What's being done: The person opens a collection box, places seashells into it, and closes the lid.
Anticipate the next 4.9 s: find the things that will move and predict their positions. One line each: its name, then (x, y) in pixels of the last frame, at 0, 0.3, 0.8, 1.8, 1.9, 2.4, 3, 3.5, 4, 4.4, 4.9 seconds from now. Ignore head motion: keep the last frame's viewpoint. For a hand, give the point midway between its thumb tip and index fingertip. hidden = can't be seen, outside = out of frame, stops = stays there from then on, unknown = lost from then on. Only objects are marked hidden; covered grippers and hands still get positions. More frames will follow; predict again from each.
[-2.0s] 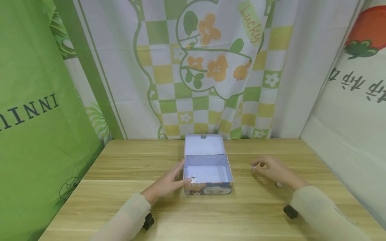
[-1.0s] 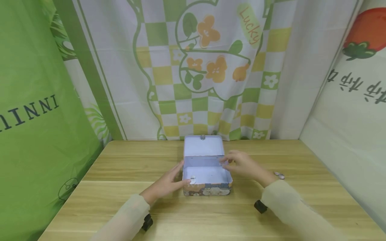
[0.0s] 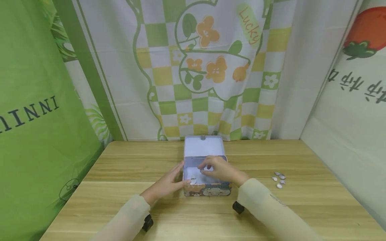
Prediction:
small white seashell: (201, 171) (201, 171) (207, 177) stops
small white seashell: (274, 179) (274, 179) (274, 179) hidden hidden hidden (273, 178) (274, 178) (268, 174) (260, 167) (243, 164)
right hand: (204, 170) (204, 171) (206, 170) (236, 164) (241, 165) (264, 169) (273, 177) (273, 178) (269, 173) (261, 167) (244, 163)

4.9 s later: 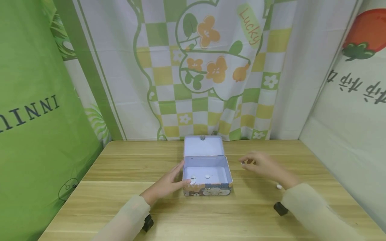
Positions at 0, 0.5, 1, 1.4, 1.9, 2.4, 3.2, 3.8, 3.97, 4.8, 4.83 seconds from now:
small white seashell: (243, 163) (221, 165) (207, 168) (202, 171) (205, 176) (208, 181) stops
right hand: (244, 163) (223, 164) (210, 169) (205, 171) (204, 172) (210, 169) (242, 164) (269, 166) (272, 168) (276, 173) (276, 173)

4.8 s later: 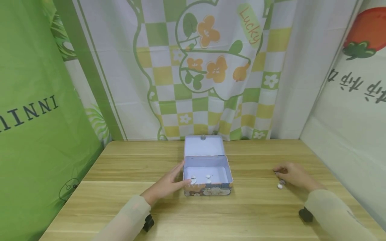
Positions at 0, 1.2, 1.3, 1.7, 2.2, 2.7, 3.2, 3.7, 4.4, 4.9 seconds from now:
small gray-purple seashell: (277, 173) (255, 160) (251, 159) (235, 158) (213, 162) (202, 167) (202, 176) stops
right hand: (277, 173) (256, 160) (253, 159) (237, 158) (217, 163) (206, 168) (204, 170) (209, 168) (241, 164) (268, 168)

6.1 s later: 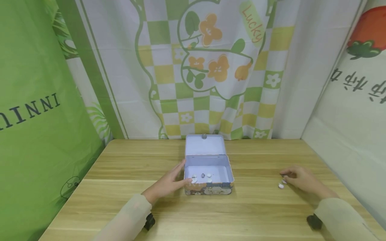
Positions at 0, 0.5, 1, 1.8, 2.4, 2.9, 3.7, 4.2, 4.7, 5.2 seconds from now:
purple and white seashell: (285, 177) (282, 174) (266, 168) (232, 161) (213, 163) (208, 165) (208, 172) stops
right hand: (284, 176) (281, 174) (266, 168) (234, 162) (216, 164) (210, 166) (212, 165) (225, 164) (246, 167) (270, 174)

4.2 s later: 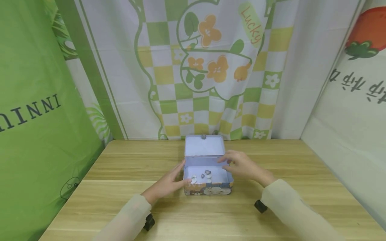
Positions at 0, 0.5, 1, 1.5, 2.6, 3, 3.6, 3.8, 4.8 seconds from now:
small white seashell: (280, 186) (280, 186) (280, 186) (280, 185) (275, 180) (265, 175) (239, 168) (230, 167) (217, 170)
right hand: (224, 165) (246, 167) (270, 174) (277, 184) (274, 180) (266, 174) (240, 168) (232, 168) (218, 171)

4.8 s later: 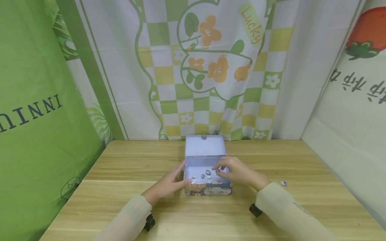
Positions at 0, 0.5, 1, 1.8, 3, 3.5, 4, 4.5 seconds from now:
purple-tipped white seashell: (283, 183) (283, 183) (283, 183) (283, 183) (283, 183) (282, 183) (279, 174) (266, 169)
right hand: (219, 171) (218, 171) (229, 168) (266, 169) (283, 183) (282, 182) (279, 173) (267, 169)

